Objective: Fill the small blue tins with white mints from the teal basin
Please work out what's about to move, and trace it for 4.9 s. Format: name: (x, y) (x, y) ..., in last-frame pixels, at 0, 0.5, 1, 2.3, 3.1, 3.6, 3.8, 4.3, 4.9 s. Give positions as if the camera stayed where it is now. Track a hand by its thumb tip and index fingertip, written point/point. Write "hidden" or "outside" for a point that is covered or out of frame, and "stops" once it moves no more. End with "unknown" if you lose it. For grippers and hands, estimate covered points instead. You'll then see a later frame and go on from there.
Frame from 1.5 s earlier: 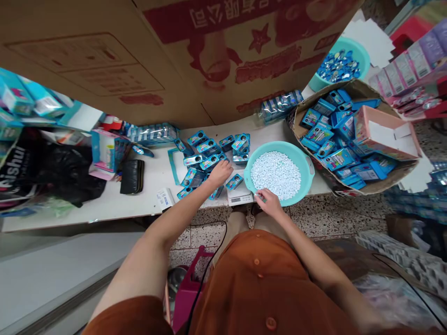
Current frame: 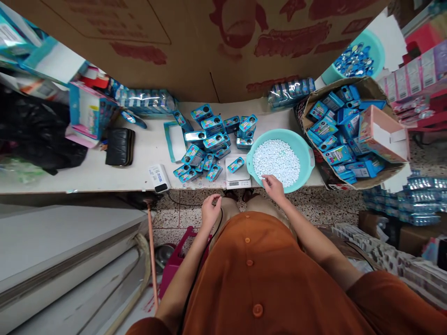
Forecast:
small blue tin: (236, 165) (236, 165) (236, 165) (236, 165) (228, 182) (215, 197) stops
left hand: (220, 198)/(221, 197) (223, 197)/(224, 196) (241, 173)/(232, 159) (225, 193)/(222, 185) (231, 186)/(228, 179) (216, 201)/(216, 193) stops
right hand: (264, 181)/(261, 177) (269, 181)/(265, 178) (262, 191)/(258, 189) (264, 171)/(263, 168) (243, 200)/(245, 187) (240, 197)/(241, 184) (239, 197)/(241, 184) (237, 196)/(242, 184) (237, 197)/(241, 190)

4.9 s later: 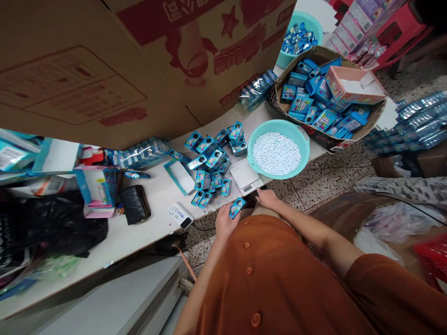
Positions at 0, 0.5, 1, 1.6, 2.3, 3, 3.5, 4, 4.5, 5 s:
small blue tin: (237, 207) (237, 205) (242, 203) (236, 189) (237, 175) (242, 173) stops
left hand: (238, 212)/(235, 203) (239, 209)/(235, 202) (245, 206)/(240, 199) (242, 190)/(234, 185) (243, 176)/(235, 173) (247, 176)/(235, 168) (238, 215)/(233, 211) (231, 217)/(228, 215) (231, 219)/(229, 216) (229, 223)/(227, 220)
right hand: (256, 198)/(257, 190) (264, 188)/(260, 186) (266, 167)/(269, 159) (272, 163)/(270, 161) (275, 164)/(275, 162) (275, 163)/(275, 162) (274, 164)/(274, 162) (269, 163)/(268, 162) (246, 165)/(243, 164) (245, 167)/(241, 166)

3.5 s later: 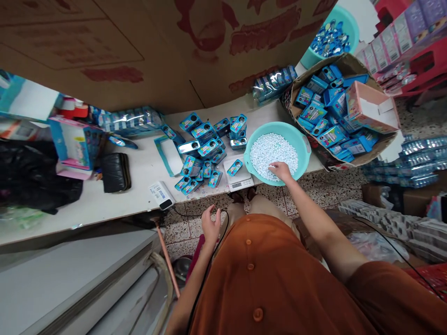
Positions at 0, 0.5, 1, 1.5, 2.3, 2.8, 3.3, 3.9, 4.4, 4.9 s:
small blue tin: (235, 167) (235, 167) (235, 167) (235, 167) (235, 167) (235, 167) (235, 167) (234, 167) (252, 168) (256, 169)
left hand: (219, 211)/(215, 206) (211, 212)/(209, 208) (211, 213)/(210, 209) (208, 216)/(207, 212) (209, 214)/(209, 210) (209, 214)/(208, 211) (209, 213)/(209, 209) (237, 173)/(231, 165) (253, 176)/(248, 166) (258, 177)/(254, 167)
right hand: (269, 168)/(269, 166) (263, 166)/(263, 165) (240, 164)/(236, 161) (239, 165)/(235, 162) (239, 165)/(236, 163) (239, 164)/(237, 164) (259, 161)/(258, 161) (274, 167)/(273, 165) (277, 165)/(276, 165) (280, 166)/(277, 167)

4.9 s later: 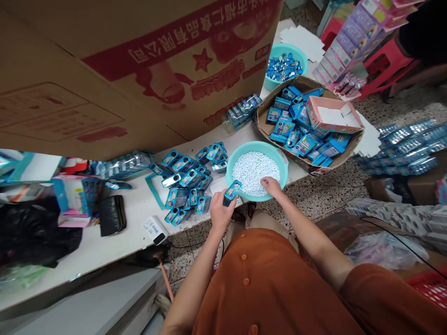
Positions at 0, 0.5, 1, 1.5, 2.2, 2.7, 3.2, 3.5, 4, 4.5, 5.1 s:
small blue tin: (233, 191) (216, 193) stops
left hand: (235, 198)/(230, 190) (220, 197)/(212, 193) (224, 199)/(213, 188) (217, 209)/(207, 199) (217, 205)/(209, 197) (224, 199)/(215, 188) (223, 197)/(213, 186) (222, 200)/(213, 190) (218, 200)/(210, 191) (217, 207)/(208, 199) (212, 213)/(204, 206)
right hand: (262, 181)/(260, 182) (263, 184)/(262, 185) (264, 185)/(262, 186) (264, 185)/(262, 187) (258, 187)/(257, 185) (251, 187)/(249, 182) (246, 189)/(244, 184) (242, 185)/(241, 183) (242, 185)/(242, 184) stops

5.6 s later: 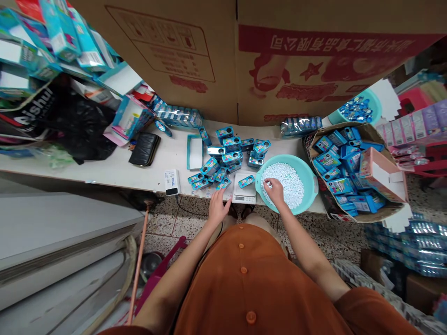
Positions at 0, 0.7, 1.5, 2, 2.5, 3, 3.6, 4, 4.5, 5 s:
small blue tin: (246, 181) (246, 181) (246, 181) (247, 181) (252, 181) (267, 188) (268, 191) (269, 195) (264, 196) (253, 190)
left hand: (231, 199)/(227, 189) (227, 200)/(223, 190) (230, 200)/(227, 190) (246, 189)/(243, 176) (254, 186)/(253, 176) (266, 194)/(266, 184) (269, 197)/(268, 188) (267, 200)/(269, 191) (263, 201)/(267, 193) unknown
right hand: (266, 184)/(264, 182) (264, 184)/(264, 179) (273, 198)/(272, 194) (275, 195)/(273, 192) (278, 196)/(276, 193) (281, 195)/(279, 192) (282, 197)/(279, 195) (280, 196)/(279, 189) (282, 192)/(279, 191) (283, 199)/(281, 194)

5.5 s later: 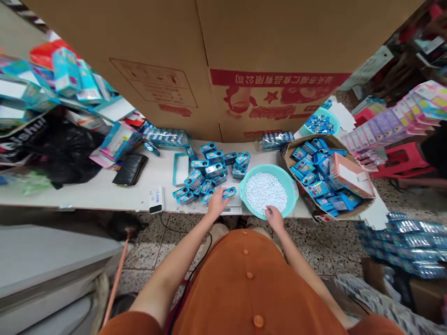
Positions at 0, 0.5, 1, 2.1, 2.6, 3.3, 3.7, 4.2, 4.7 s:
small blue tin: (228, 193) (229, 193) (229, 194) (230, 193) (229, 193) (216, 203) (151, 165) (175, 154) (179, 154)
left hand: (228, 197)/(227, 189) (229, 199)/(229, 189) (221, 206)/(219, 193) (230, 202)/(229, 188) (226, 202)/(227, 186) (212, 209)/(218, 199) (152, 172)/(151, 163) (174, 158)/(176, 152) (178, 157)/(182, 152)
right hand: (267, 210)/(265, 207) (269, 210)/(267, 207) (265, 208)/(263, 205) (265, 206)/(263, 204) (264, 210)/(263, 208) (242, 226)/(244, 224) (233, 215)/(235, 214) (233, 222)/(237, 221) (232, 219)/(234, 219)

